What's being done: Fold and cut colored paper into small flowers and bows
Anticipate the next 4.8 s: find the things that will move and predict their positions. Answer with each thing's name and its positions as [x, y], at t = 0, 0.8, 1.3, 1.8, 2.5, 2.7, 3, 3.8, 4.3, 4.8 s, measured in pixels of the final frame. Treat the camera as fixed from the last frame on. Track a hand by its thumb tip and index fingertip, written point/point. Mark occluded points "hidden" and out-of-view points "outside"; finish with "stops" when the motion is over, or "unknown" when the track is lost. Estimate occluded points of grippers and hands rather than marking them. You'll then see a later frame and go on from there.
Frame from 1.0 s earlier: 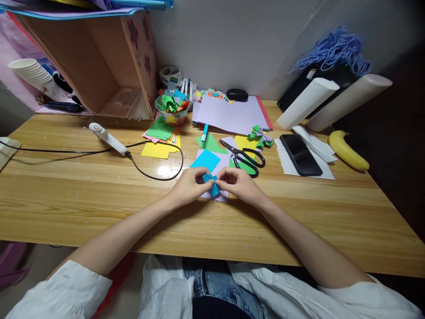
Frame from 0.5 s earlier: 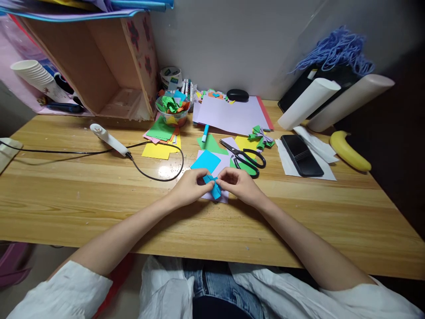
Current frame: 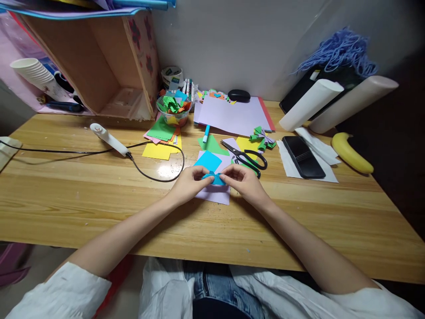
small folded blue paper piece: [214, 180] [216, 188] [217, 192] [217, 191] [217, 188] [217, 188] [214, 186] [216, 182] [215, 189] [214, 190]
left hand: [215, 178]/[212, 181] [218, 184]/[215, 189] [219, 188]/[216, 190] [219, 186]/[216, 188] [219, 183]/[215, 186] [220, 183]/[215, 187] [217, 182]/[214, 185] [218, 179]/[213, 190] [216, 181]/[212, 186] [217, 184]/[213, 189]
right hand: [219, 177]/[220, 176] [221, 184]/[220, 187] [221, 190]/[220, 192] [222, 188]/[221, 190] [222, 183]/[222, 187] [221, 185]/[221, 188] [219, 183]/[220, 186] [217, 179]/[219, 179] [218, 185]/[218, 185] [218, 186]/[218, 187]

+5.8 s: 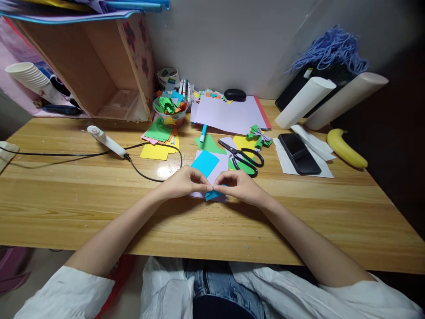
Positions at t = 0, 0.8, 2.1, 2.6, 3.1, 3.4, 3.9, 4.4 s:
small folded blue paper piece: [212, 194] [213, 188] [211, 187] [211, 187] [213, 177] [213, 187] [213, 187] [212, 181]
left hand: [213, 189]/[211, 191] [212, 183]/[211, 186] [215, 182]/[211, 184] [216, 182]/[211, 183] [214, 177]/[211, 174] [218, 182]/[216, 182] [216, 178]/[213, 183] [213, 174]/[213, 177]
right hand: [214, 189]/[216, 190] [215, 184]/[216, 184] [215, 183]/[218, 184] [215, 181]/[218, 184] [216, 176]/[219, 178] [216, 178]/[216, 178] [220, 180]/[211, 176] [221, 180]/[208, 173]

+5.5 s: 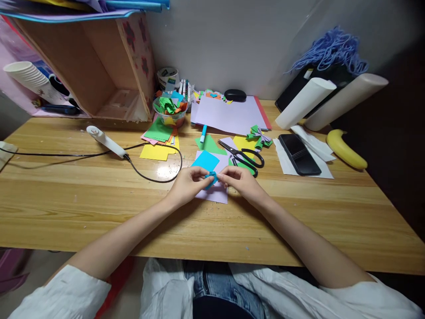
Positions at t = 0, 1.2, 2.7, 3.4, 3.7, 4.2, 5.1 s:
left hand: [216, 179]/[211, 179] [217, 179]/[213, 180] [217, 182]/[213, 184] [215, 180]/[211, 183] [217, 184]/[210, 188] [219, 181]/[216, 184] [217, 177]/[215, 180]
right hand: [217, 177]/[220, 181] [217, 176]/[220, 177] [216, 183]/[219, 174] [215, 188]/[218, 177] [216, 183]/[219, 183] [220, 175]/[218, 173] [223, 177]/[210, 171]

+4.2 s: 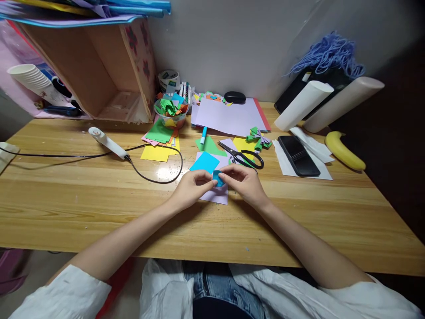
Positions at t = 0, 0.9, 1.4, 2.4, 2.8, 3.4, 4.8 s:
left hand: [219, 182]/[217, 185] [217, 178]/[216, 181] [214, 179]/[211, 181] [217, 186]/[213, 184] [215, 188]/[212, 186] [215, 184]/[211, 185] [216, 183]/[213, 175]
right hand: [220, 176]/[218, 174] [223, 178]/[210, 172] [219, 178]/[215, 177] [217, 182]/[217, 183] [215, 185]/[215, 185] [215, 184]/[217, 189] [218, 179]/[219, 184]

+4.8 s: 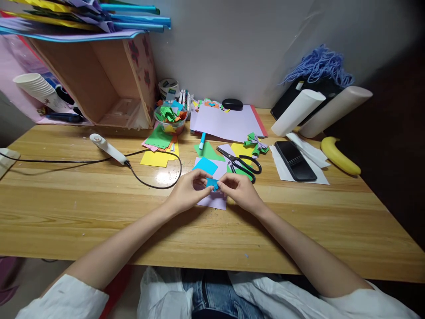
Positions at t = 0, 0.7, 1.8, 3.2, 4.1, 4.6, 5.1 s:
small folded blue paper piece: [212, 184] [140, 173] [87, 192] [92, 192] [94, 193] [90, 192] [108, 194]
white hot glue gun: [108, 148] [108, 148] [112, 176] [110, 178] [107, 177] [103, 151] [99, 161]
left hand: [214, 188]/[212, 181] [136, 170]/[141, 164] [80, 193]/[86, 191] [85, 193]/[88, 192] [86, 193]/[89, 192] [82, 193]/[85, 192] [99, 197]/[103, 191]
right hand: [217, 184]/[218, 189] [165, 169]/[164, 171] [117, 186]/[122, 193] [120, 188]/[130, 195] [120, 187]/[131, 195] [111, 165]/[117, 166] [118, 184]/[125, 191]

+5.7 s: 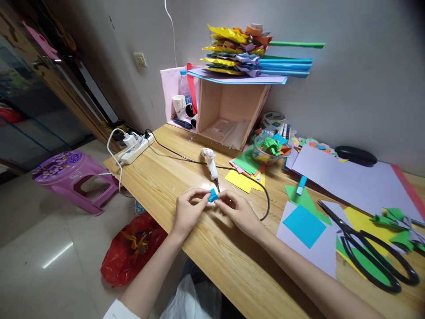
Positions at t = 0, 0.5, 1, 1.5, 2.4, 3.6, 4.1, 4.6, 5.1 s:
small folded blue paper piece: [213, 195] [216, 202] [216, 203] [214, 200] [189, 186] [189, 185] [189, 185] [187, 185] [189, 190]
white hot glue gun: [210, 162] [210, 162] [210, 162] [210, 162] [208, 161] [212, 182] [211, 181] [212, 181] [208, 154]
left hand: [210, 195]/[211, 193] [213, 201]/[215, 199] [214, 201]/[214, 195] [211, 199]/[212, 196] [187, 184]/[187, 186] [185, 184]/[186, 185] [185, 184]/[186, 186] [183, 184]/[185, 184] [186, 187]/[186, 190]
right hand: [217, 200]/[216, 202] [219, 199]/[219, 201] [220, 201]/[219, 204] [218, 203]/[220, 206] [209, 169]/[214, 163] [211, 187]/[209, 196] [211, 188]/[211, 198] [211, 187]/[211, 197] [206, 162]/[207, 163]

